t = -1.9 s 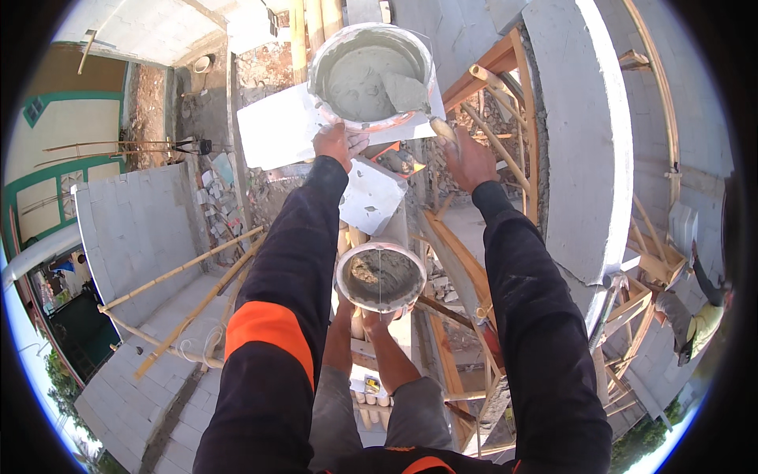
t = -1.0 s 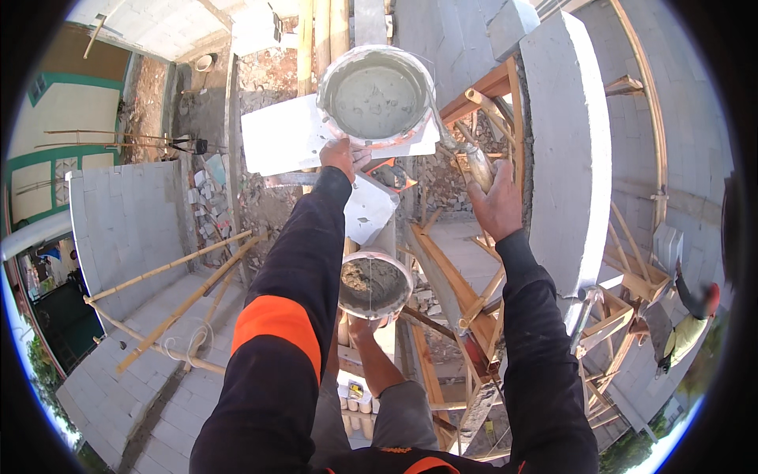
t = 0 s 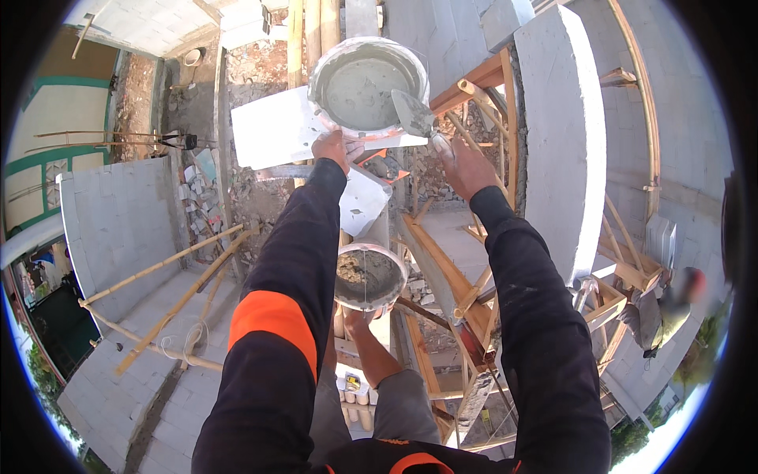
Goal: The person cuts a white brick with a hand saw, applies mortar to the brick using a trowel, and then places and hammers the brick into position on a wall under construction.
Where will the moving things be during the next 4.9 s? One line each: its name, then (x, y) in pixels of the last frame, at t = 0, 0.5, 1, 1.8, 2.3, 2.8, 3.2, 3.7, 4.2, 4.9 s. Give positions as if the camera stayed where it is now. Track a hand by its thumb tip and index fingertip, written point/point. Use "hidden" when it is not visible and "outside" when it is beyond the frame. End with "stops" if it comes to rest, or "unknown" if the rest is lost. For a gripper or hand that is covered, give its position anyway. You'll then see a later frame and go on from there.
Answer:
metal trowel with wooden handle: (420, 123) (418, 106) (482, 220) (437, 331) (427, 396) (415, 448) (359, 428) (324, 425) (323, 436) (313, 445)
white bucket of dark, coarse mortar: (368, 276) (368, 276) (368, 276) (385, 279) (394, 293) (418, 301) (431, 312) (447, 257) (460, 228) (473, 292)
left hand: (338, 131)/(343, 134) (343, 126)/(349, 129) (334, 126)/(336, 127) (352, 276)/(356, 286) (340, 244)/(335, 260) (388, 218)/(370, 240) (437, 223)/(424, 249) (462, 178)/(448, 195) (483, 157)/(471, 176) (524, 230)/(509, 241)
right hand: (443, 152)/(457, 153) (448, 147)/(450, 122) (480, 263)/(493, 246) (423, 363)/(435, 359) (418, 436)/(421, 433) (399, 460)/(398, 456) (341, 434)/(337, 431) (310, 425)/(303, 422) (312, 435)/(303, 432) (305, 444)/(291, 440)

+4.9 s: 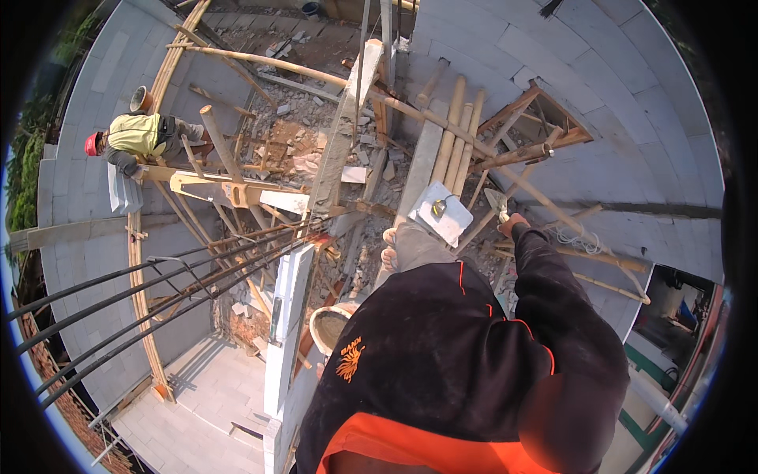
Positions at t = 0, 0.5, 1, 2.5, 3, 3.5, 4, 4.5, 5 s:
metal trowel with wooden handle: (499, 206) (520, 221) (507, 133) (478, 23) (471, 38) (448, 34) (420, 57) (415, 122) (393, 193)
white bucket of dark, coarse mortar: (333, 328) (332, 316) (335, 313) (408, 225) (410, 222) (426, 200) (424, 202) (407, 242) (404, 252)
left hand: (311, 365)/(317, 360) (304, 346)/(310, 343) (306, 331)/(311, 328) (403, 266)/(407, 259) (415, 259)/(421, 248) (431, 237)/(432, 226) (424, 222)/(429, 210) (412, 255)/(415, 245) (407, 263)/(408, 257)
right hand: (500, 227)/(512, 224) (518, 243)/(529, 240) (507, 148)/(519, 146) (495, 31)/(501, 26) (490, 43)/(497, 39) (467, 33)/(468, 28) (441, 48)/(437, 40) (431, 107)/(425, 97) (400, 182)/(390, 178)

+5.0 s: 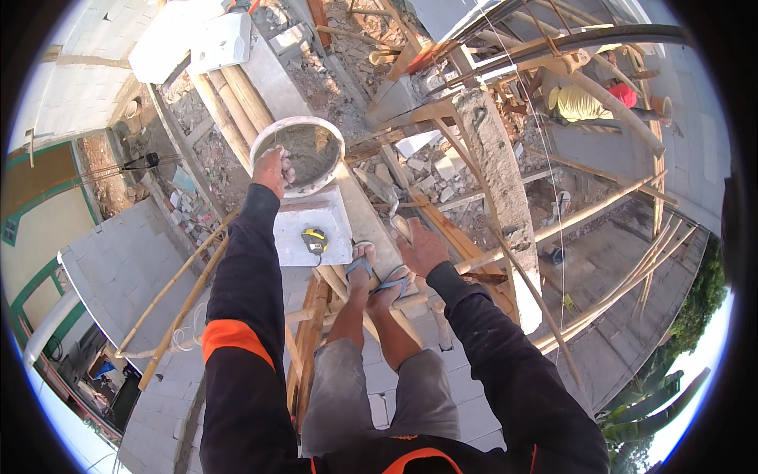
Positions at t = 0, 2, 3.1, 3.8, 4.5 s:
metal trowel with wooden handle: (391, 211) (420, 286) (468, 347) (522, 292) (464, 340)
white bucket of dark, coarse mortar: (297, 155) (398, 241) (464, 317) (431, 313) (462, 330)
left hand: (279, 146)/(285, 153) (351, 269)/(354, 260) (426, 327)/(425, 322) (400, 321)/(402, 312) (443, 334)/(447, 315)
right hand: (399, 238)/(412, 226) (437, 301)/(444, 283) (474, 365)/(473, 350) (520, 321)/(528, 312) (466, 352)/(470, 347)

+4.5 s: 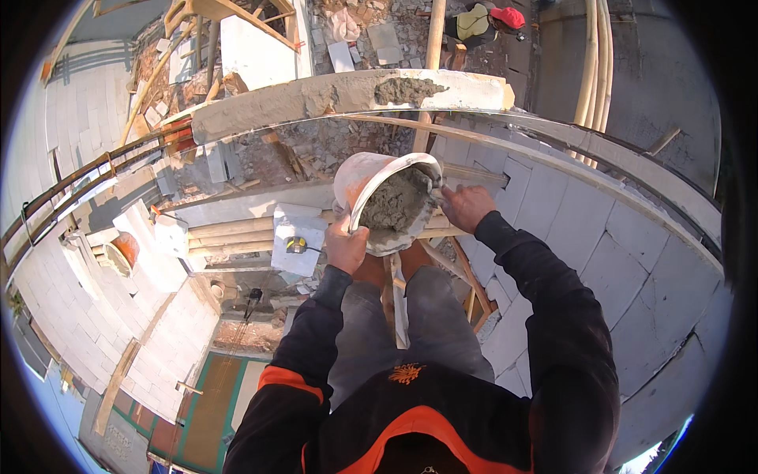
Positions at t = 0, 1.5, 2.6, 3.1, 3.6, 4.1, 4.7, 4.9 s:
metal trowel with wooden handle: (434, 193) (471, 95) (427, 213) (415, 225) (490, 160) (507, 174) (499, 106) (498, 103)
white bucket of dark, coarse mortar: (391, 201) (377, 206) (396, 207) (395, 200) (387, 199) (364, 214) (380, 208) (380, 211)
left hand: (362, 230)/(358, 210) (344, 236)/(344, 234) (360, 232)/(361, 216) (355, 228)/(353, 229) (351, 227)/(349, 228) (333, 240)/(331, 236) (346, 234)/(341, 233) (347, 237)/(341, 236)
right hand: (448, 201)/(452, 190) (505, 139)/(503, 120) (439, 225)/(444, 213) (435, 235)/(428, 224) (520, 193)/(513, 183) (533, 199)/(528, 195) (509, 156)/(515, 137) (505, 158)/(512, 136)

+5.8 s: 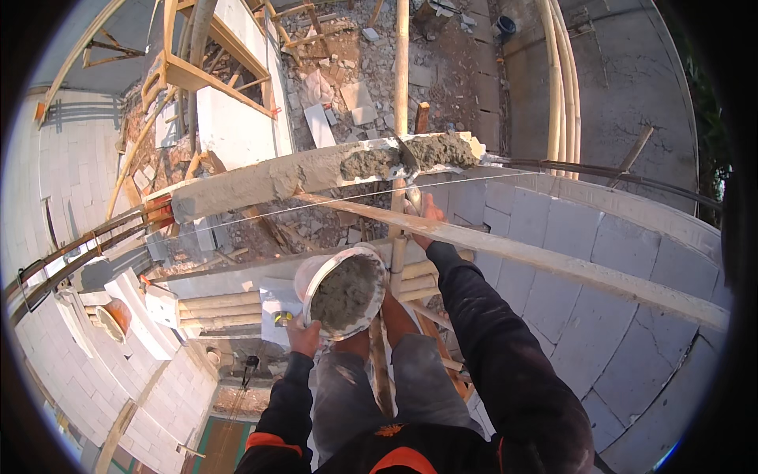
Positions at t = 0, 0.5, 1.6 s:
metal trowel with wooden handle: (409, 168) (422, 232) (369, 304)
left hand: (319, 322)/(316, 316) (325, 318)/(323, 316) (315, 328)/(306, 300)
right hand: (407, 207)/(422, 202) (439, 271)/(448, 254) (384, 312)/(384, 303)

